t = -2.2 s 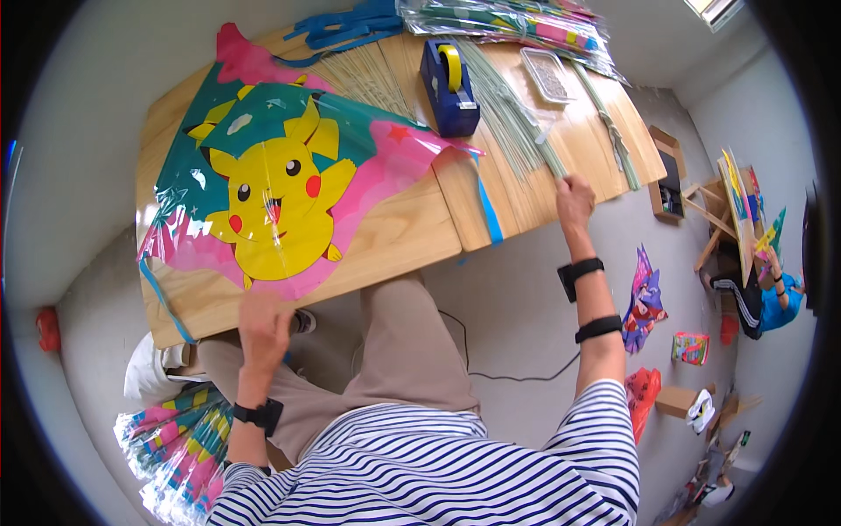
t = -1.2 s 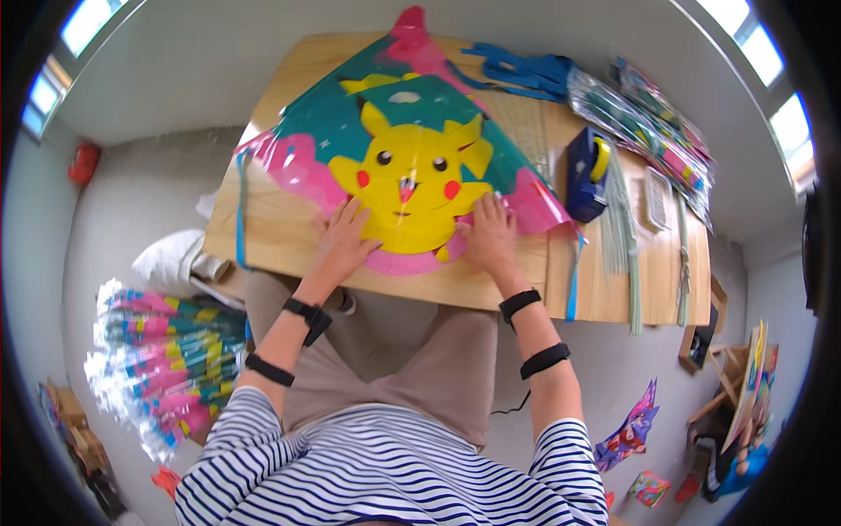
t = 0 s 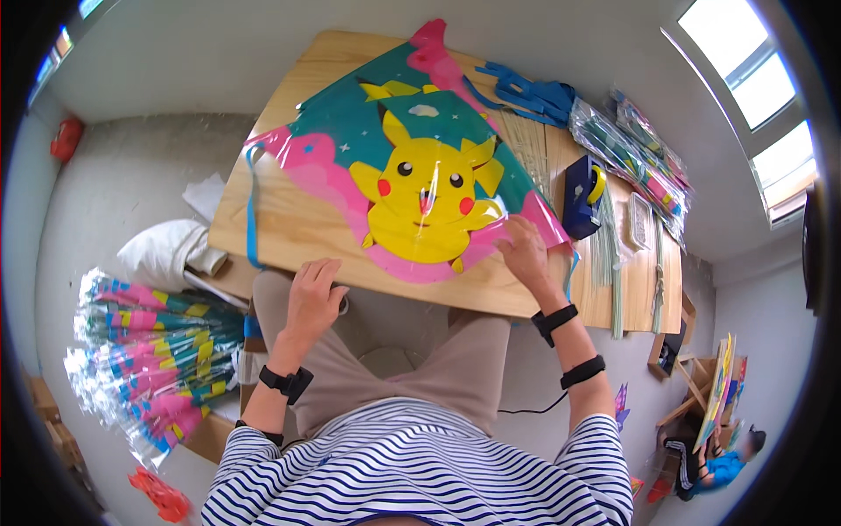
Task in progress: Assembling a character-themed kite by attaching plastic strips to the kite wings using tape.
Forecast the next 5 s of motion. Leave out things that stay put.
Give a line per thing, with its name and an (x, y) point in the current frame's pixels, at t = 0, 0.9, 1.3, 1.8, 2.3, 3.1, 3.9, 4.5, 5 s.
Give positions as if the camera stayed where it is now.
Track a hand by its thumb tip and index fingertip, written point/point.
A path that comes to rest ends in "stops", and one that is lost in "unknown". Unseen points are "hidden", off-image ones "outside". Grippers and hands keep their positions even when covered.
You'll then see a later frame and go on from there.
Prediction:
short blue plastic strip: hidden hidden hidden hidden hidden hidden (576, 68) (639, 58) (699, 278)
long blue plastic strip: hidden hidden hidden hidden hidden hidden (578, 87) (616, 68) (668, 313)
blue plastic strip: hidden hidden hidden hidden hidden hidden hidden (599, 76) (674, 286)
left hand: (339, 288)/(336, 262) (334, 260)/(331, 238) (330, 264)/(327, 242) (330, 266)/(326, 245) (333, 269)/(327, 248) (337, 267)/(332, 246) (340, 257)/(337, 238) (348, 244)/(347, 229) (393, 264)/(394, 251)
right hand: (498, 242)/(505, 224) (564, 127)/(562, 127) (570, 128)/(573, 121) (566, 127)/(567, 123) (521, 83)/(519, 70) (524, 90)/(520, 85) (575, 55)/(580, 57) (699, 47)/(700, 48) (791, 159)/(792, 157)

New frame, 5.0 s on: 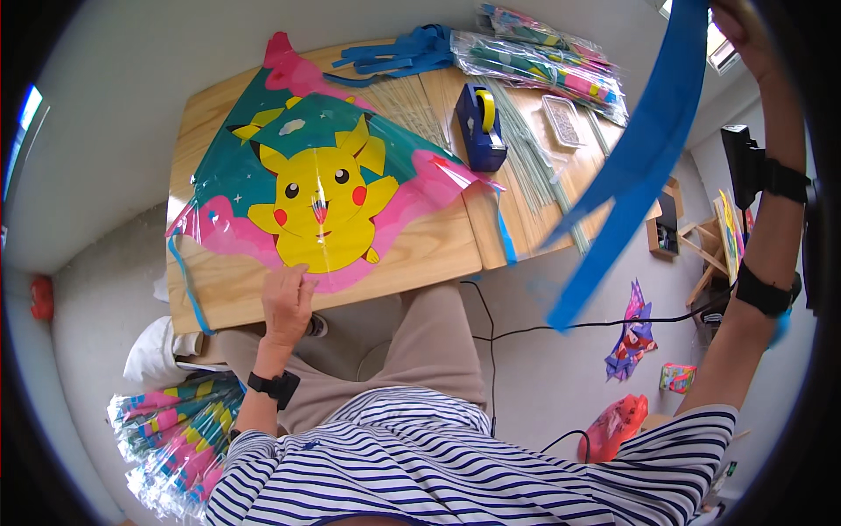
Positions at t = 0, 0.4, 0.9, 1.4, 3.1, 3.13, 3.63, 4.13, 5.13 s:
short blue plastic strip: (637, 164) (575, 80) (541, 114) (562, 161) (563, 192) (562, 188) (492, 233) (456, 245) (453, 247)
long blue plastic strip: (618, 217) (568, 100) (518, 92) (538, 128) (540, 142) (540, 142) (540, 142) (540, 142) (566, 204)
blue plastic strip: (611, 184) (563, 115) (506, 81) (541, 139) hidden hidden (560, 206) stops
left hand: (310, 284)/(305, 272) (331, 309)/(327, 297) (349, 319)/(347, 308) (363, 319)/(361, 309) (392, 299)/(390, 289) (400, 295)/(397, 285) (447, 248)/(451, 248) (408, 265)/(412, 264) (406, 266)/(411, 267)
right hand: outside outside (576, 148)/(569, 142) (585, 207)/(574, 198) (570, 192)/(565, 191) (565, 195)/(560, 193) (515, 248)/(513, 252) (568, 236)/(571, 240) (588, 224)/(589, 226)

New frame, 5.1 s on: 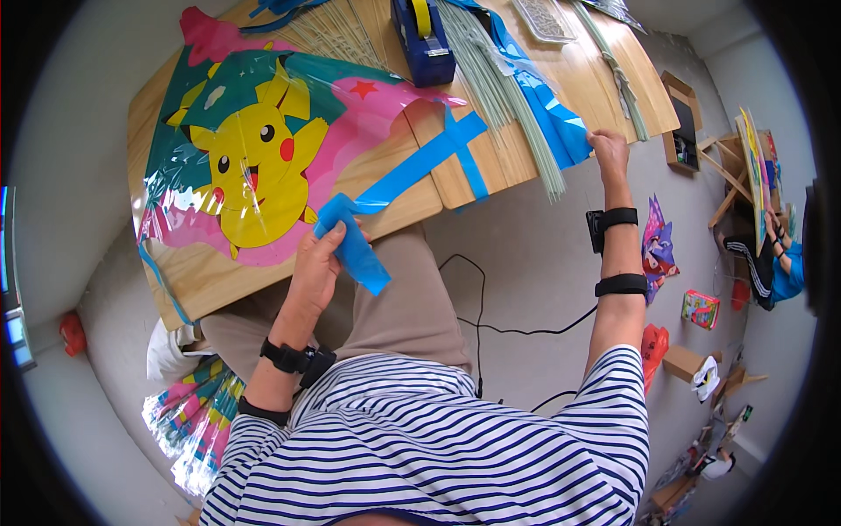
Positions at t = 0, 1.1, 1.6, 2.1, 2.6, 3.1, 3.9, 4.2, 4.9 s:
short blue plastic strip: (373, 200) (329, 213) (267, 292) (189, 272) hidden hidden (192, 118) stops
long blue plastic strip: (552, 112) (419, 92) (399, 184) (339, 337) (367, 291) (351, 290) (214, 297) (221, 315) (261, 281)
left hand: (340, 223)/(352, 220) (281, 224)/(311, 213) (261, 313)/(277, 299) (180, 269)/(189, 258) (164, 58)/(164, 57) (256, 286)/(266, 282) (81, 378)/(75, 366) (96, 379)/(92, 365) (78, 371)/(76, 361)
right hand: (588, 135)/(591, 137) (352, 291)/(354, 287) (291, 287)/(294, 284) (329, 353)/(337, 356) (343, 326)/(347, 318) (300, 286)/(305, 279) (254, 339)/(253, 325) (292, 311)/(294, 304) (348, 274)/(352, 266)

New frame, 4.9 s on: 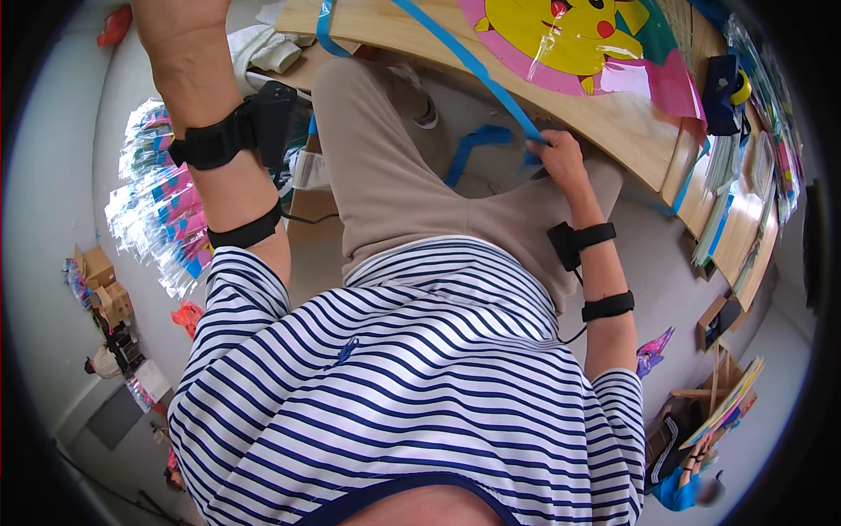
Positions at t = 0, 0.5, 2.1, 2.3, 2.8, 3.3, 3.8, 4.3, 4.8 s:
long blue plastic strip: (480, 72) (379, 104) (350, 106) (351, 102) (363, 95) (373, 75) (510, 107) (483, 146) (483, 135)
right hand: (527, 150)/(530, 147) (516, 160)/(506, 149) (430, 186)/(432, 185) (440, 174)/(446, 171) (737, 40)/(738, 52) (751, 86)/(742, 86) (535, 68)/(490, 81) (481, 98)/(465, 103) (477, 110)/(466, 117)

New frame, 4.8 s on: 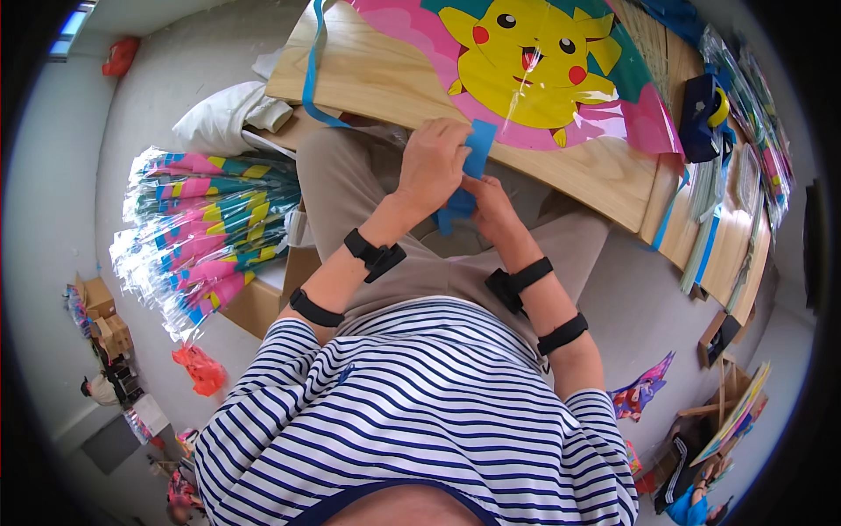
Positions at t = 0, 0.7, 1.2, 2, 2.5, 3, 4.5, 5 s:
long blue plastic strip: (463, 197) (485, 135) (484, 136) (488, 134) (474, 197) (478, 196) hidden (479, 136)
left hand: (462, 150)/(465, 132) (478, 173)/(490, 152) (481, 174)/(490, 151) (482, 176)/(494, 149) (470, 177)/(484, 150) (470, 176)/(484, 148) unknown
right hand: (457, 172)/(447, 179) (464, 172)/(452, 170) (461, 176)/(451, 169) (480, 203)/(486, 197) (716, 138)/(712, 142) (714, 149)/(711, 147) (694, 154)/(689, 149) (688, 121)/(686, 120)

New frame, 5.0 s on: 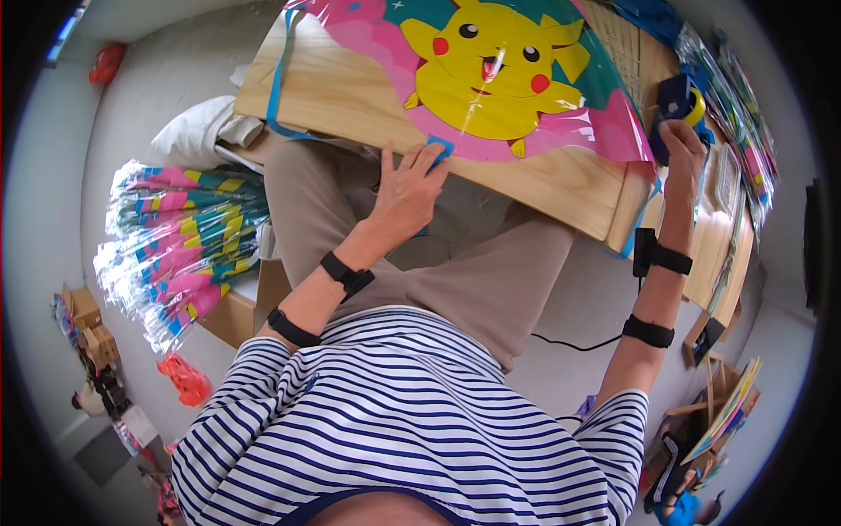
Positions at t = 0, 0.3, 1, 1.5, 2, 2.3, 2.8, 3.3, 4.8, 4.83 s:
long blue plastic strip: (440, 149) (447, 148) (384, 201) (383, 200) (382, 199) (382, 199) (381, 202) (440, 146) (441, 210) (442, 211)
right hand: (662, 126)/(661, 126) (500, 123)/(504, 116) (459, 128)/(458, 129) (459, 129)/(459, 131) (457, 128)/(457, 127) (460, 126)/(463, 117) (452, 135)/(463, 121) (482, 98)/(492, 94) (685, 168)/(676, 169) (684, 167)/(675, 168)

